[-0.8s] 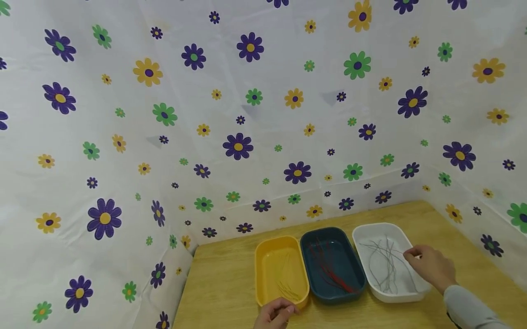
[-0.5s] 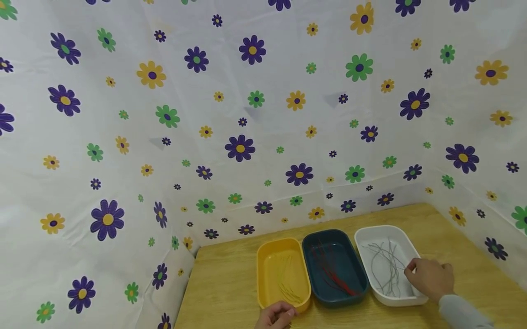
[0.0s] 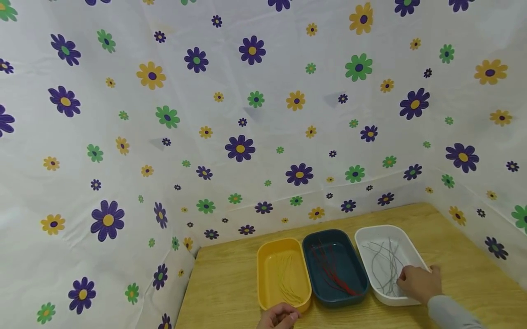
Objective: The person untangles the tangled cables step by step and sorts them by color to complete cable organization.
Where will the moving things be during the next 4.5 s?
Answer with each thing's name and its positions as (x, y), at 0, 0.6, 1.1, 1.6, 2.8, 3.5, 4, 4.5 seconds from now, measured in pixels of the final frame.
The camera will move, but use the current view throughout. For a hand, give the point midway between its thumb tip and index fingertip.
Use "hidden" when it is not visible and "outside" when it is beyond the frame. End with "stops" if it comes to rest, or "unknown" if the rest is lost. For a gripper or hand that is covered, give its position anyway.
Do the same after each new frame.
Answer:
thin yellow cable: hidden hidden hidden (319, 322) (324, 318) (330, 314) (341, 309) (339, 314)
left hand: (289, 304) (289, 306) (301, 306) (305, 307) (300, 320) (298, 318) (295, 324) (292, 318)
right hand: (384, 275) (365, 272) (309, 315) (313, 319) (331, 306) (341, 301) (352, 295) (359, 297)

